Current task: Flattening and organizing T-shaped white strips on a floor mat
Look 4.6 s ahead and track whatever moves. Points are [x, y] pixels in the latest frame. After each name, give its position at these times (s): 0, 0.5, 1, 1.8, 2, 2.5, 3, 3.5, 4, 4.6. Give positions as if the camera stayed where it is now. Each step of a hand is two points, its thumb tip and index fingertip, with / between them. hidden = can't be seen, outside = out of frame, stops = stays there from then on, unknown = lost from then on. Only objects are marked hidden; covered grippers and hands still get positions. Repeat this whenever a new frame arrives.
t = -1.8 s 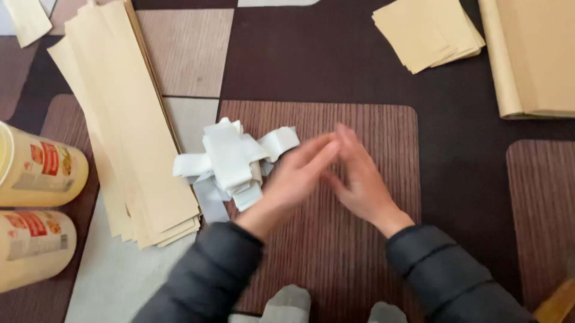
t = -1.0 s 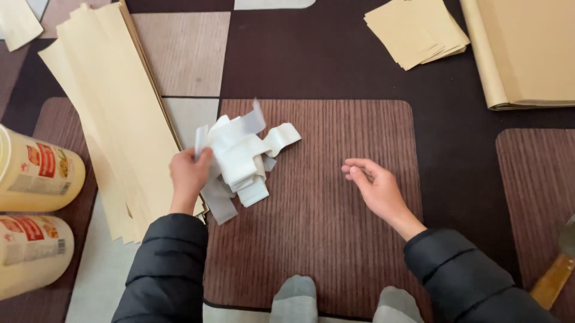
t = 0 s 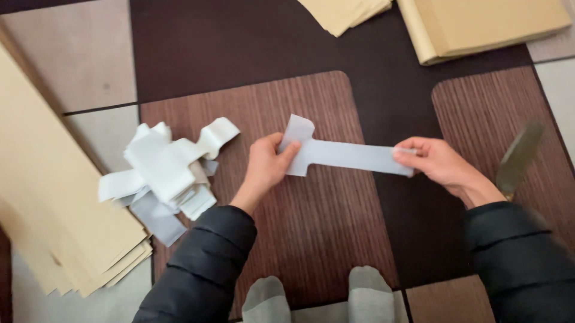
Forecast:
white T-shaped strip: [340, 154] [357, 143] [360, 142] [353, 158] stops
white T-shaped strip: hidden hidden hidden hidden hidden hidden hidden [178, 146] [164, 137] [182, 131]
left hand: [296, 145]/[290, 148] [316, 149]/[303, 120] [321, 162]/[326, 146] [320, 178]/[323, 145] [317, 177]/[320, 146] [303, 176]/[306, 147] [157, 158]/[126, 170] [138, 174]/[143, 179] [132, 142]/[135, 132] [131, 125]/[136, 125]
right hand: [397, 155]/[394, 151] [403, 150]/[419, 128] [411, 148]/[419, 147] [359, 179]/[353, 157] [359, 180]/[352, 156] [344, 165]/[348, 139] [277, 165]/[270, 157] [239, 160]/[232, 156] [204, 163]/[204, 91] [216, 171]/[217, 166]

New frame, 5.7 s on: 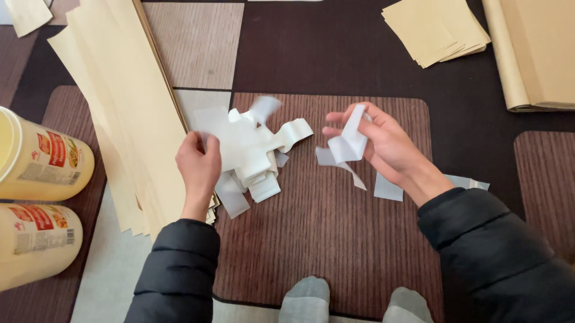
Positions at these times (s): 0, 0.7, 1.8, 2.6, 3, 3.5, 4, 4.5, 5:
white T-shaped strip: [347, 145] [355, 149] [433, 180] [429, 179] [429, 178] [436, 178] stops
white T-shaped strip: [235, 131] [260, 142] [260, 142] [260, 142] [260, 142] [260, 142] [255, 138] [293, 134] [319, 137]
left hand: [211, 141]/[209, 146] [326, 151]/[317, 121] [385, 172]/[378, 159] [391, 179]/[386, 170] [382, 168]/[383, 160] [238, 128]/[218, 121] [218, 131]/[215, 130] [279, 114]/[279, 116] [266, 107]/[265, 108]
right hand: [351, 115]/[344, 118] [427, 81]/[395, 128] [478, 186]/[481, 191] [473, 192]/[486, 198] [498, 184]/[503, 194] [399, 142]/[398, 143] [339, 150]/[337, 145] [302, 168]/[296, 147] [382, 157]/[379, 157]

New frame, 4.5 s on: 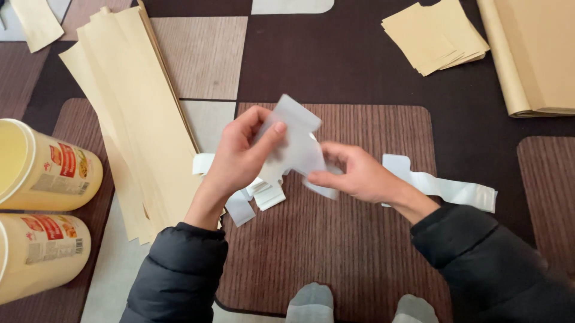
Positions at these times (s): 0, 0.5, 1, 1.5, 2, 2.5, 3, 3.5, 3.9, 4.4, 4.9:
white T-shaped strip: [296, 145] [322, 147] [424, 172] [432, 189] stops
white T-shaped strip: hidden hidden hidden hidden hidden hidden hidden hidden [270, 145] [257, 137] [284, 142]
left hand: [283, 127]/[283, 128] [270, 119]/[269, 120] [372, 161]/[366, 164] [388, 176]/[378, 172] [389, 176]/[380, 166] [384, 181]/[385, 170] [342, 151]/[338, 150] [251, 151]/[225, 157] [244, 156]/[236, 162] [232, 140]/[226, 130] [263, 123]/[263, 113]
right hand: [305, 179]/[300, 158] [385, 167]/[382, 166] [490, 172]/[491, 176] [489, 200]/[492, 203] [486, 202]/[499, 201] [485, 201]/[500, 200] [469, 157]/[472, 154] [364, 159]/[359, 158] [334, 162]/[329, 163] [326, 161]/[332, 132] [309, 172]/[307, 173]

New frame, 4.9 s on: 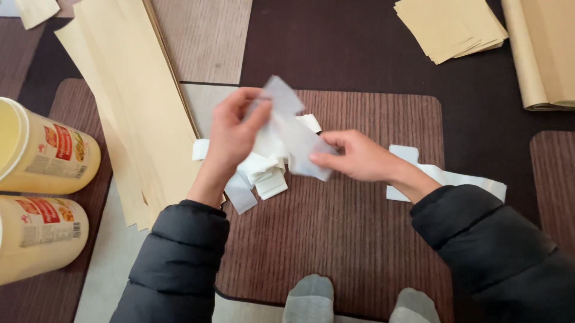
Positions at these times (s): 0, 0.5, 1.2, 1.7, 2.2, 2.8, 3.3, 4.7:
white T-shaped strip: [301, 149] [319, 168] [354, 180] [363, 162] [399, 148] [441, 154] [456, 178] [445, 178]
white T-shaped strip: [287, 127] [279, 138] [259, 136] [249, 130] [256, 133] stops
left hand: [267, 106]/[267, 95] [237, 118]/[237, 111] [209, 115]/[206, 109] [232, 136]/[220, 133] [352, 166]/[352, 129] [362, 145]/[356, 144] [389, 164]/[385, 157] [395, 164]/[389, 144]
right hand: [313, 159]/[311, 160] [328, 157]/[323, 157] [348, 165]/[347, 166] [377, 137]/[377, 129] [424, 113]/[398, 115] [507, 154]/[501, 155] [503, 195]/[506, 200] [506, 199]/[506, 203]

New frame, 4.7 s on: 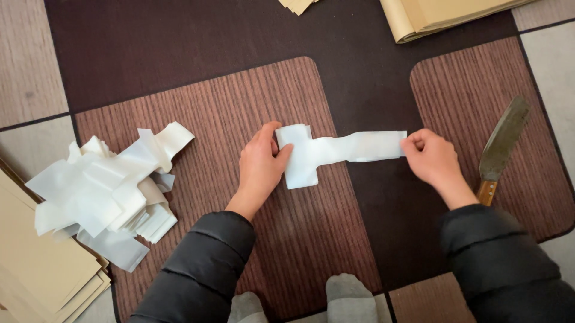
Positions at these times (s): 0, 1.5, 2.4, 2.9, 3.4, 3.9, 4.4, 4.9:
white T-shaped strip: [337, 150] [332, 149] [329, 169] [329, 169] [329, 169] [329, 169] hidden hidden
white T-shaped strip: [99, 175] [99, 175] [117, 171] [114, 203] [196, 175] [311, 141] [344, 146] [333, 144]
left hand: [288, 148]/[278, 127] [292, 172]/[290, 153] [79, 189]/[62, 196] [79, 190]/[75, 184] [93, 156]/[91, 131] [238, 137]/[242, 140] [285, 145]/[282, 150] [285, 151]/[272, 133]
right hand: [406, 141]/[408, 143] [394, 138]/[412, 133] [282, 147]/[280, 131] [186, 202]/[166, 113] [268, 175]/[263, 169] [383, 120]/[378, 121] [401, 125]/[403, 129] [385, 136]/[397, 132]

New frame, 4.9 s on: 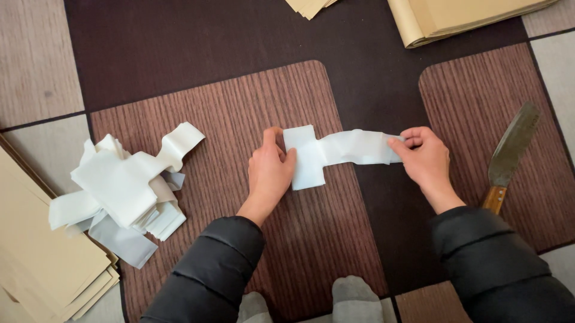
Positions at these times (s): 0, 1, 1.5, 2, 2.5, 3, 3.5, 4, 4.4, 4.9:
white T-shaped strip: [340, 148] [337, 148] [326, 160] stops
white T-shaped strip: hidden hidden hidden hidden hidden [153, 207] [209, 209] [218, 205] [225, 202] [247, 190]
white T-shaped strip: hidden hidden hidden [153, 156] [138, 159] [157, 184] [65, 190] [70, 176] [139, 165] [124, 178]
left hand: [292, 154]/[279, 136] [295, 167]/[298, 147] [204, 164]/[202, 159] [117, 182]/[109, 195] [78, 195]/[86, 196] [122, 203]/[131, 192] outside [15, 177]/[19, 177] [85, 191]/[72, 186] [179, 173]/[214, 146]
right hand: [392, 141]/[404, 137] [371, 136]/[377, 128] [308, 136]/[308, 133] [270, 159]/[267, 152] [226, 178]/[222, 169] [151, 224]/[119, 176] [203, 217]/[210, 221] [222, 256]/[239, 215] [245, 237]/[250, 224] [308, 174]/[283, 166]

